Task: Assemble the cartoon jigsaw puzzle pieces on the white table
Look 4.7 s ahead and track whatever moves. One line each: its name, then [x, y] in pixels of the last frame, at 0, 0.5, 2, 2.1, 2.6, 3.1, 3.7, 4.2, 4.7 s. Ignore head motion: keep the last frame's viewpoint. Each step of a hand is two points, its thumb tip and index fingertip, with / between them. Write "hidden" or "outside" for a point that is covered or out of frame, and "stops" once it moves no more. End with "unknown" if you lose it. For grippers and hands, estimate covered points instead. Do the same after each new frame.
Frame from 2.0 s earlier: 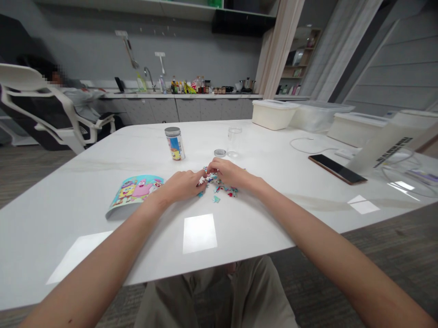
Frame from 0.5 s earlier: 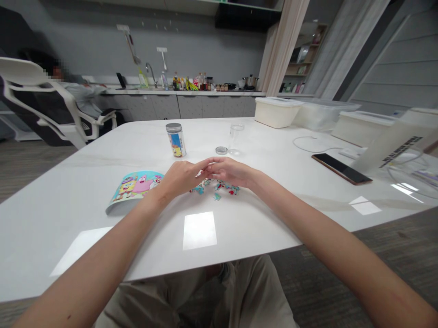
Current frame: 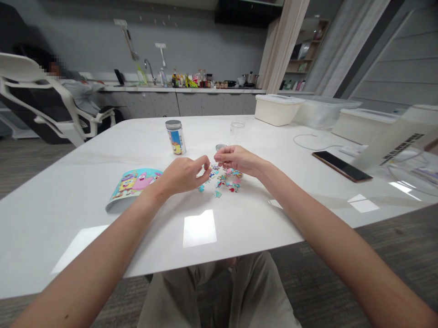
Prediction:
pale patterned puzzle piece: hidden [230, 199] [222, 205] [221, 208] [219, 209] [221, 212] stops
left hand: [208, 170]/[206, 170] [221, 199]/[208, 203] [207, 189]/[208, 191] [206, 188]/[207, 190] [207, 187]/[206, 189] [209, 187]/[208, 181] [208, 186]/[205, 182] [209, 187]/[208, 177] [219, 196]/[217, 188]
right hand: [213, 160]/[216, 159] [238, 205]/[232, 198] [225, 210]/[212, 203] [224, 214]/[213, 207] [220, 219]/[216, 210] [218, 196]/[221, 192] [215, 187]/[214, 183] [218, 184]/[216, 184] [225, 176]/[223, 178]

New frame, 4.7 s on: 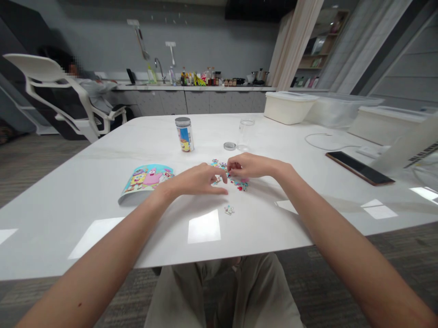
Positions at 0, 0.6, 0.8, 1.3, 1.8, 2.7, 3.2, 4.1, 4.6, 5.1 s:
left hand: [227, 194]/[225, 186] [221, 188]/[217, 187] [223, 197]/[220, 193] [223, 188]/[213, 190] [222, 188]/[222, 187] [222, 184]/[220, 177] [215, 176]/[205, 174] [214, 176]/[211, 176] [219, 176]/[219, 180] [215, 179]/[210, 181]
right hand: [233, 174]/[231, 175] [238, 186]/[236, 185] [237, 187]/[235, 185] [236, 188]/[232, 188] [233, 190]/[232, 187] [228, 180]/[223, 177] [226, 179]/[221, 174] [228, 178]/[227, 178] [229, 177]/[227, 181] [227, 173]/[225, 171]

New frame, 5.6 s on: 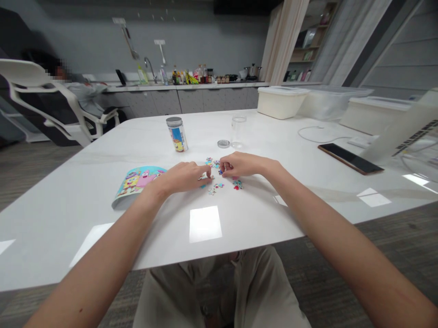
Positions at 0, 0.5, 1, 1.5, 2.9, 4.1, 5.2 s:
left hand: [209, 180]/[207, 178] [193, 168]/[190, 167] [208, 176]/[207, 174] [208, 172]/[209, 173] [213, 171]/[209, 175] [214, 174]/[214, 176] [210, 177]/[213, 176]
right hand: [226, 175]/[224, 175] [222, 188]/[225, 182] [224, 177]/[222, 176] [213, 175]/[212, 177] [222, 172]/[219, 170] [233, 164]/[229, 166] [239, 170]/[241, 168]

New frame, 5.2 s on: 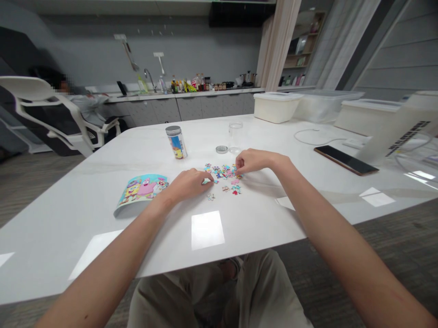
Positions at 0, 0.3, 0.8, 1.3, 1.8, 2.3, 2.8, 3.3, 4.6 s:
yellow patterned puzzle piece: hidden [237, 172] [225, 173] [222, 174] [221, 176] [222, 176] hidden hidden hidden
left hand: [210, 183]/[212, 182] [205, 180]/[207, 179] [218, 181]/[218, 183] [220, 178]/[219, 183] [220, 178]/[219, 183] [220, 179]/[219, 183] [190, 171]/[188, 173] [183, 170]/[179, 173] [189, 196]/[189, 194]
right hand: [237, 175]/[240, 173] [242, 176]/[237, 173] [228, 177]/[225, 173] [226, 180]/[223, 177] [224, 179]/[222, 178] [224, 182]/[221, 177] [222, 171]/[219, 170] [218, 182]/[214, 183] [223, 174]/[220, 177]

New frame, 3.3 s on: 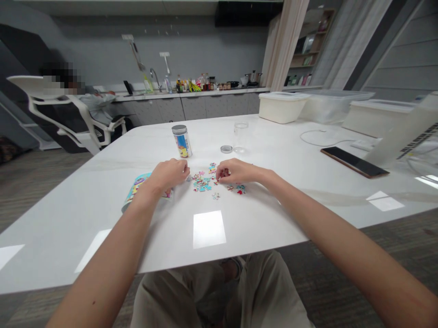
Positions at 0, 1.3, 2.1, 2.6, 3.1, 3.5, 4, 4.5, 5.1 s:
white-backed puzzle piece: hidden [191, 183] [211, 185] [214, 183] hidden hidden hidden hidden hidden
left hand: [188, 169]/[183, 172] [194, 194]/[193, 193] [211, 188]/[207, 192] [215, 184]/[209, 189] [218, 197]/[207, 196] [207, 186]/[204, 185] [229, 196]/[228, 193] [222, 186]/[220, 187] [199, 172]/[199, 172]
right hand: [222, 181]/[218, 182] [227, 173]/[224, 177] [215, 191]/[215, 193] [216, 193]/[218, 192] [226, 179]/[232, 179] [236, 191]/[237, 189] [239, 175]/[240, 177] [225, 161]/[224, 160] [241, 163]/[238, 165]

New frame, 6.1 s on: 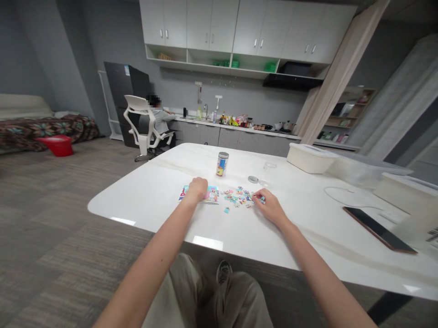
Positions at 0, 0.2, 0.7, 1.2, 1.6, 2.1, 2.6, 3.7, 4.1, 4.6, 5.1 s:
left hand: [210, 191]/[206, 188] [203, 190]/[200, 188] [205, 193]/[204, 188] [213, 193]/[207, 190] [209, 195]/[209, 195] [241, 210]/[239, 208] [245, 221]/[245, 213] [240, 210]/[242, 213] stops
right hand: [253, 197]/[254, 199] [250, 198]/[250, 200] [247, 195]/[247, 198] [246, 196]/[247, 197] [250, 197]/[250, 198] [254, 193]/[251, 197] [255, 194]/[255, 197] [253, 204]/[252, 203] [252, 203]/[247, 203] [249, 212]/[246, 211] [249, 213]/[246, 212]

